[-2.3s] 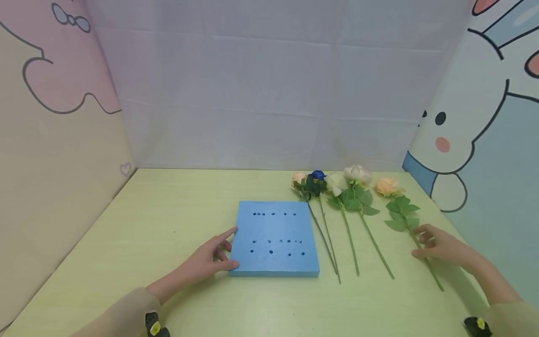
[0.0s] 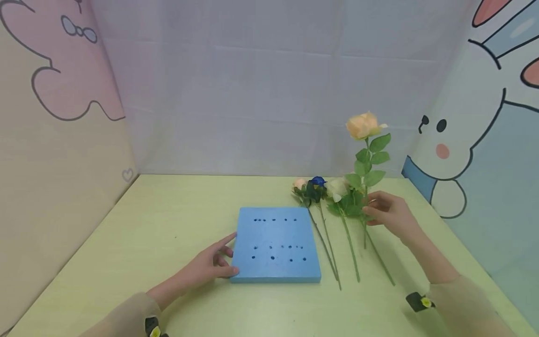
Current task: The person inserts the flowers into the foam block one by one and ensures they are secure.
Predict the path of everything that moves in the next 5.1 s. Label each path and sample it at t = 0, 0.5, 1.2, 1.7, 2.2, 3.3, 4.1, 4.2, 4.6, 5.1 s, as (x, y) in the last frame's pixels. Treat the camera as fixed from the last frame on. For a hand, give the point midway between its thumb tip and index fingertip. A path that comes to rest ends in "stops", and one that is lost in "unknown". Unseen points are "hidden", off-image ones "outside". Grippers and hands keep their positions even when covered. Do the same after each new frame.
peach rose with leafy stem: (367, 171) (338, 160) (303, 155) (280, 150) (265, 153) (257, 159) (255, 162) (255, 163) stops
right hand: (362, 205) (330, 195) (293, 191) (273, 188) (261, 190) (255, 198) (254, 203) stops

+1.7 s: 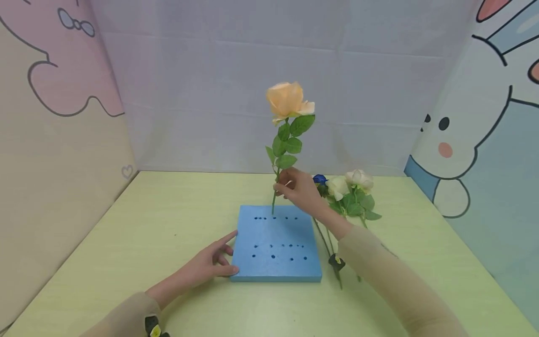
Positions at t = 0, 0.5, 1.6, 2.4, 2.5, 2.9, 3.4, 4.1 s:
peach rose with leafy stem: (281, 148) (266, 151) (257, 157) (255, 160) (256, 161) (258, 161) stops
right hand: (274, 186) (261, 189) (255, 196) (255, 201) stops

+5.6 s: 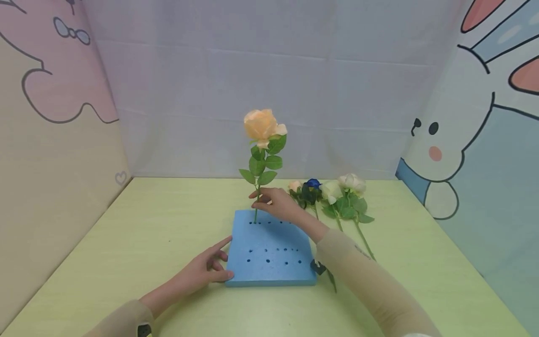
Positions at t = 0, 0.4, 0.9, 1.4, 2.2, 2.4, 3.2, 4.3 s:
right hand: (249, 203) (252, 203) (257, 202) (270, 199) (316, 202) (326, 205) (356, 223) (361, 237)

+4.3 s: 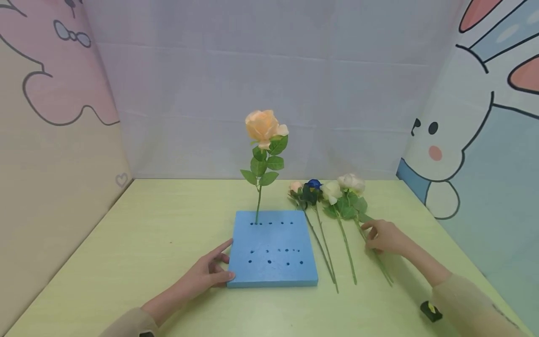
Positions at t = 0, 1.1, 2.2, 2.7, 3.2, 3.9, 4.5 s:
large pale pink rose with leafy stem: (356, 219) (359, 192) (331, 159) (308, 155) (297, 151) (306, 151) (305, 153)
right hand: (363, 237) (359, 220) (326, 196) (304, 194) (292, 189) (296, 189) (295, 192)

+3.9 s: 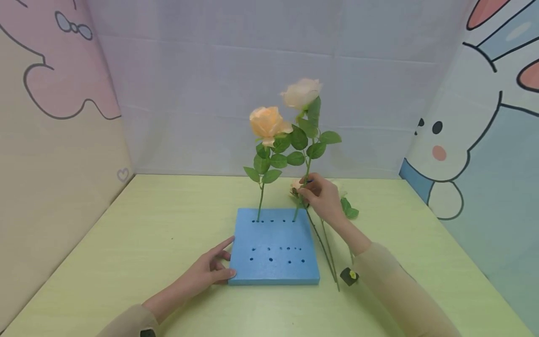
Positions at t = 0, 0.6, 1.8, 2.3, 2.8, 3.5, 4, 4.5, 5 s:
large pale pink rose with leafy stem: (311, 150) (309, 151) (296, 156) stops
right hand: (298, 187) (298, 190) (290, 197) (290, 201) (290, 203) (291, 203) (290, 204) (293, 196) (296, 195)

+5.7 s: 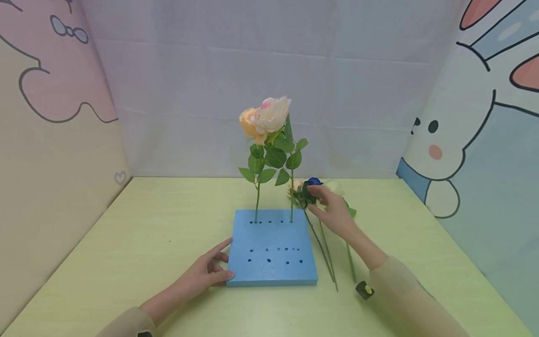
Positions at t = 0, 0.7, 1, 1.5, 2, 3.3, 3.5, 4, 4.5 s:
white rose with leafy stem: (350, 213) (350, 213) (350, 213) (350, 213) (350, 213) (340, 226) (340, 227) (343, 224) (345, 221)
right hand: (307, 196) (321, 205) (327, 212) (342, 220) (343, 227) (340, 234) (342, 234) (343, 230) (345, 228)

